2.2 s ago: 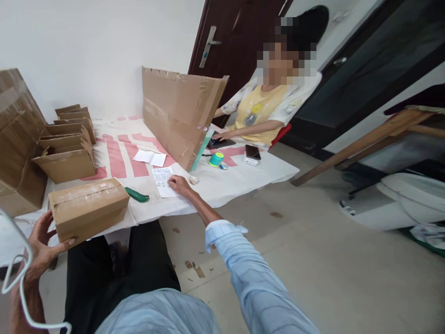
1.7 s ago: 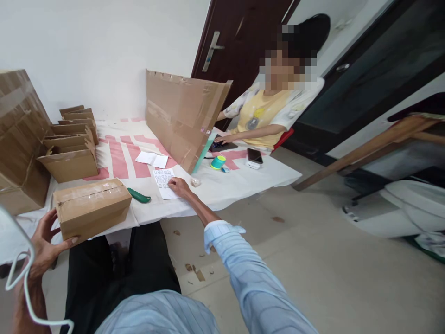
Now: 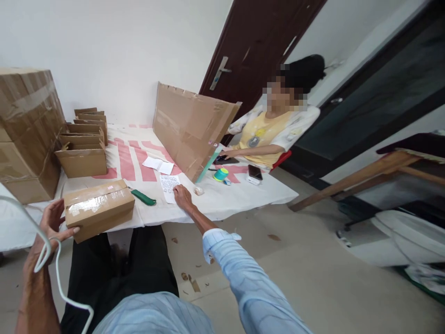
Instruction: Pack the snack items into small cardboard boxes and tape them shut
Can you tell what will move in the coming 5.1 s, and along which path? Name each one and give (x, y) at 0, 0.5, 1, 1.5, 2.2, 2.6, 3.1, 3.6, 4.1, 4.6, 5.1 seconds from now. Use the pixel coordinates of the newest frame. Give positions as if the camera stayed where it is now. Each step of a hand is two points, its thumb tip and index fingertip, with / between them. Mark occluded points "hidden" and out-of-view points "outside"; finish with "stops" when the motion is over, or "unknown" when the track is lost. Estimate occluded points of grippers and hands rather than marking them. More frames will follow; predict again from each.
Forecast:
small cardboard box: (99, 210) (94, 216) (94, 219) (90, 222) (91, 224) (87, 230) (85, 230) (88, 228) (90, 223) (96, 218) (90, 219)
green utility knife: (143, 198) (143, 198) hidden hidden (137, 178) (106, 204) (101, 206) (96, 204) (135, 185) (144, 201) hidden
left hand: (80, 229)/(63, 201) (84, 233)/(71, 206) (84, 237)/(71, 212) (84, 237)/(75, 215) (86, 242)/(76, 214) (88, 245)/(78, 216) (88, 245)/(78, 215) (88, 244)/(78, 216) (84, 241)/(75, 213) (81, 238)/(71, 200) (79, 234)/(70, 198)
right hand: (176, 191)/(173, 193) (166, 192)/(163, 191) (136, 201)/(131, 200) (141, 199)/(142, 199) (143, 183)/(141, 187) (104, 206)/(105, 208) (98, 207)/(99, 209) (94, 205)/(101, 206) (132, 185)/(138, 185) (142, 201)/(140, 198) (113, 202)/(112, 206)

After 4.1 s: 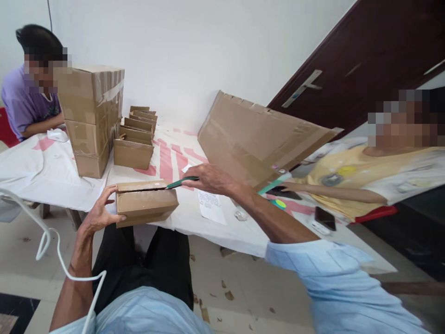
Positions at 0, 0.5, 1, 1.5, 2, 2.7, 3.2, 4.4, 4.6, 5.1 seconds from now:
small cardboard box: (145, 202) (154, 200) (155, 198) (146, 202) (146, 203) (147, 201) (147, 202) (182, 173) stops
green utility knife: (181, 182) (179, 200) hidden hidden hidden (180, 204) stops
yellow snack box: hidden hidden hidden (144, 199) (144, 199) (147, 196) (148, 179) (163, 194) (157, 192) (146, 201)
left hand: (125, 216)/(122, 190) (123, 213)/(121, 178) (122, 209)/(119, 176) (125, 209)/(119, 177) (121, 206)/(121, 179) (124, 216)/(119, 180) (125, 209)/(117, 174) (146, 205)/(139, 176) (133, 185)/(126, 167) (139, 207)/(130, 192)
right hand: (181, 181)/(184, 183) (178, 199)/(175, 196) (161, 191)/(157, 194) (152, 218)/(154, 215) (153, 211)/(151, 212) (157, 199)/(152, 195) (166, 177)/(159, 169) (186, 195)/(181, 180) (180, 203)/(177, 185) (160, 206)/(157, 195)

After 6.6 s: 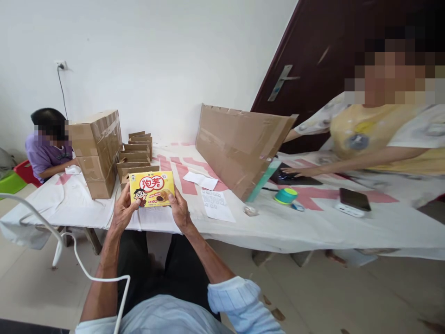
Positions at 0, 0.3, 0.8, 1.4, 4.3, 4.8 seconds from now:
small cardboard box: (137, 170) (137, 170) (137, 170) (149, 182) (138, 174) (142, 168)
yellow snack box: (152, 188) (151, 196) (166, 186) (198, 160) (155, 170) (156, 164)
left hand: (140, 199)/(132, 180) (143, 205)/(134, 190) (138, 193)/(128, 180) (135, 200)/(133, 177) (141, 191)/(137, 194) unknown
right hand: (169, 193)/(167, 179) (166, 200)/(165, 189) (181, 190)/(177, 185) (200, 169)/(205, 170) (158, 193)/(157, 185) (215, 198)/(209, 196)

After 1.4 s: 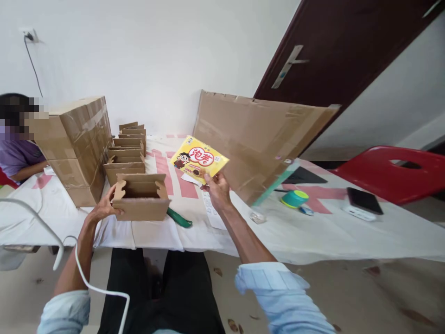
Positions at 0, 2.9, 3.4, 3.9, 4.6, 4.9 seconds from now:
small cardboard box: (141, 199) (132, 178) (137, 170) (141, 163) stops
yellow snack box: (200, 161) (147, 172) (148, 165) (149, 158) (153, 158) (153, 158)
left hand: (124, 214)/(122, 183) (132, 198)/(127, 201) unknown
right hand: (203, 174)/(207, 173) (152, 201)/(151, 191) (219, 207)/(211, 204) (241, 213)/(233, 211) (237, 220)/(232, 221) (238, 220)/(234, 225)

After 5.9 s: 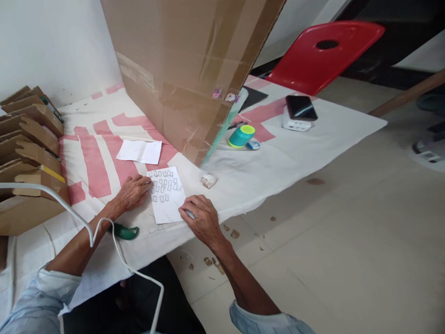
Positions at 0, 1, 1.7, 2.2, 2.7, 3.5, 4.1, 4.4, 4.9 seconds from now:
left hand: (145, 192)/(152, 189) (146, 190)/(157, 185) (143, 189)/(155, 181) (142, 185)/(154, 182) (140, 186)/(153, 180) (138, 184)/(144, 179) (145, 173)/(146, 169) (144, 176)/(145, 171) (146, 181)/(149, 180)

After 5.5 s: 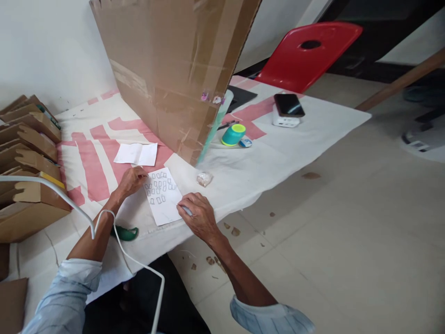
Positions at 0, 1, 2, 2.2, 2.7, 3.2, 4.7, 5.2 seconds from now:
tiny white sticker: hidden (148, 178) (165, 204) (164, 207) (163, 206) hidden hidden hidden
left hand: (144, 179)/(148, 181) (149, 178)/(147, 179) (163, 207)/(166, 207) (166, 212)/(165, 208) (161, 208)/(161, 212) (145, 175)/(147, 180) (131, 176)/(140, 171) (90, 240)/(92, 238)
right hand: (180, 204)/(178, 209) (180, 204)/(178, 209) (167, 203)/(168, 208) (167, 203)/(167, 210) (167, 204)/(167, 211) (172, 208)/(169, 213) (173, 208)/(169, 214) (173, 212)/(170, 215)

